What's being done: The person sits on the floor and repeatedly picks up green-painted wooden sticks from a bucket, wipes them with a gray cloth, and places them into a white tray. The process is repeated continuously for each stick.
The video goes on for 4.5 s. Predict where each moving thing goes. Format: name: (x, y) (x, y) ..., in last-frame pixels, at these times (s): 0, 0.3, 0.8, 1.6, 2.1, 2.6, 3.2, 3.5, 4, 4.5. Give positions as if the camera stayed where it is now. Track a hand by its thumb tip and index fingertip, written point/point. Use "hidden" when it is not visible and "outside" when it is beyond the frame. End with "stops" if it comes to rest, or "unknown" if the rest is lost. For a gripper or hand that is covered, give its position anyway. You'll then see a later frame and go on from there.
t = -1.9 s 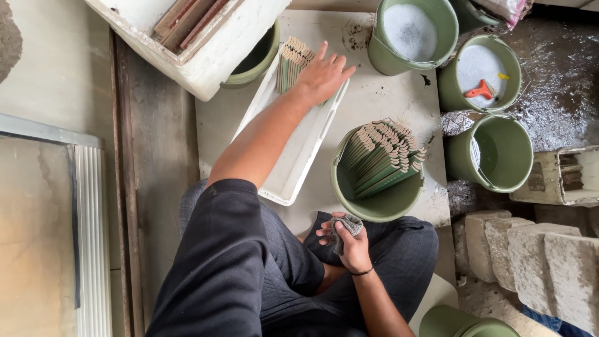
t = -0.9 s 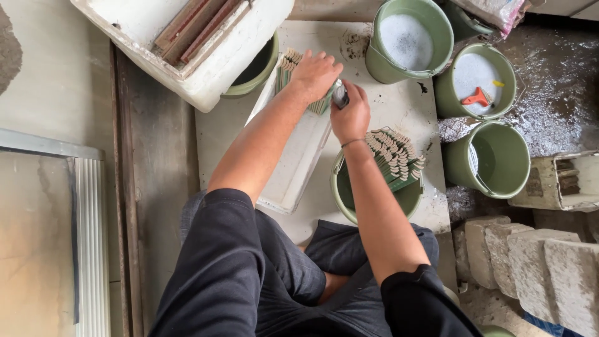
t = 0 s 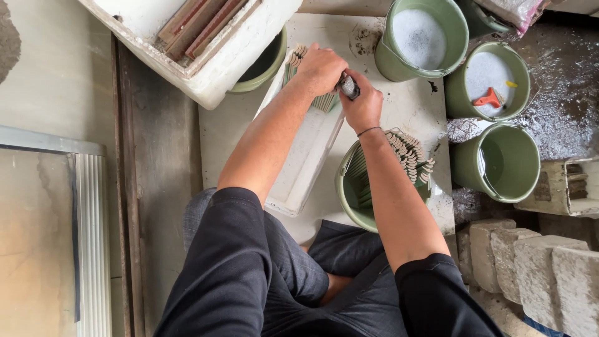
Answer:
gray cloth: (349, 86) (346, 89) (349, 84) (406, 229) (384, 226) (380, 227) (390, 216) (402, 204) (404, 204) (395, 217)
green-painted wooden stick: hidden hidden hidden hidden hidden (363, 237) (370, 225) (363, 231) (362, 231) (367, 224)
left hand: (334, 86)/(335, 83) (335, 88)/(333, 83) (337, 96)/(343, 79) (320, 77)/(350, 62) (356, 185)/(373, 159) (380, 222)/(387, 221) (353, 252)/(347, 248) (343, 258)/(338, 249) (338, 261)/(333, 250) (344, 253)/(340, 242)
right hand: (342, 90)/(346, 70) (340, 92)/(343, 75) (341, 90)/(346, 76) (396, 222)/(403, 212) (375, 222)/(381, 209) (400, 219)/(372, 211) (377, 208)/(376, 195) (398, 190)/(380, 193) (399, 193)/(392, 189) (383, 210)/(377, 198)

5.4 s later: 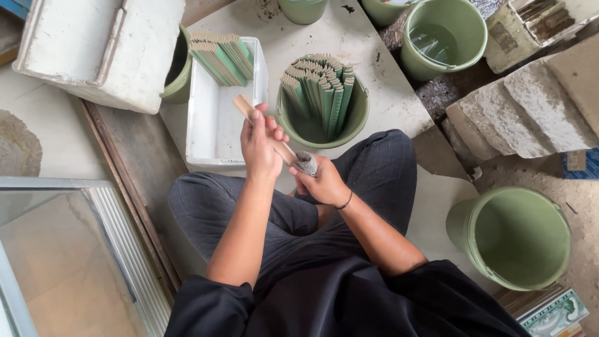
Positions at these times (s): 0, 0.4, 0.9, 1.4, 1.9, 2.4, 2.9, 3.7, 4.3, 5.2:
gray cloth: (306, 164) (295, 172) (302, 159) (301, 158) (300, 156) (301, 158) (302, 158) (312, 149) (336, 142) (344, 118)
green-painted wooden stick: (271, 137) (249, 147) (215, 68) (234, 64) hidden hidden hidden hidden hidden hidden
green-painted wooden stick: hidden hidden hidden hidden hidden hidden hidden hidden (310, 120) (326, 149)
left hand: (256, 111)/(266, 106) (233, 125)/(225, 115) (214, 61)/(204, 41) (241, 66)/(227, 62) (238, 65)/(220, 68) (247, 62)/(245, 31) (234, 60)/(249, 29) (288, 102)/(298, 82) (310, 121)/(311, 118) (321, 178)/(318, 187)
right hand: (288, 168)/(298, 185) (286, 171)/(284, 159) (295, 164)/(293, 150) (293, 161)/(291, 151) (292, 159)/(290, 148) (292, 161)/(291, 153) (294, 162)/(293, 154) (303, 156)/(301, 145) (332, 128)/(322, 128) (327, 114)/(326, 106)

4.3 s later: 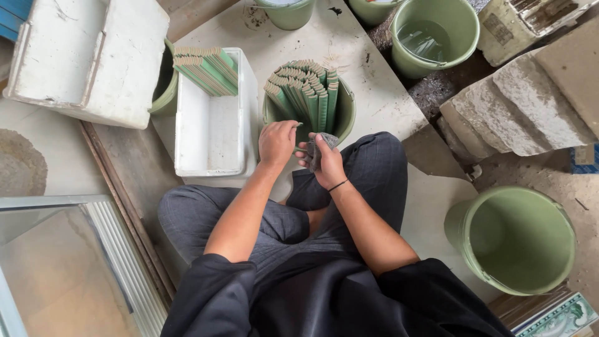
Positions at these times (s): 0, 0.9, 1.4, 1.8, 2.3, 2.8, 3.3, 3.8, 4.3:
gray cloth: (321, 148) (326, 124) (320, 114) (318, 116) (289, 162) (343, 125) (343, 128) (308, 149) (293, 169)
green-painted wooden stick: (296, 126) (310, 155) (300, 156) (300, 156) (281, 170) (289, 150) (312, 163) (297, 150) (268, 160)
left hand: (296, 128)/(297, 125) (306, 185)/(304, 194) (292, 190)/(291, 197) (297, 187)/(296, 197) (271, 150)/(269, 162) (255, 158)/(245, 139) (305, 187)/(307, 178) (285, 169)/(282, 170) (254, 153)/(253, 133)
right hand: (316, 134)/(308, 134) (309, 121)/(309, 112) (308, 103)/(298, 111) (308, 106)/(296, 110) (270, 166)/(274, 177) (331, 118)/(321, 119) (331, 123)/(320, 125) (285, 152)/(281, 143) (278, 181)/(276, 156)

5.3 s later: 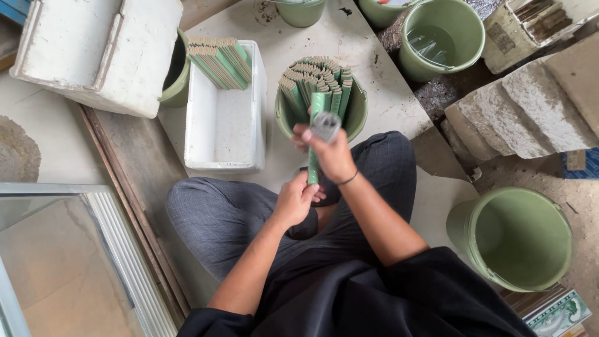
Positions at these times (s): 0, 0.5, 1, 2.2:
gray cloth: (325, 126) (309, 162) (298, 170) (296, 167)
green-painted wooden stick: (315, 140) (299, 152) (212, 75) (229, 67)
left hand: (318, 184)/(322, 182) (282, 145)/(272, 127) (207, 69)/(203, 68) (225, 71)/(210, 39)
right hand: (300, 134)/(309, 111) (296, 175)/(288, 161) (288, 182)/(285, 159) (287, 178)/(285, 160)

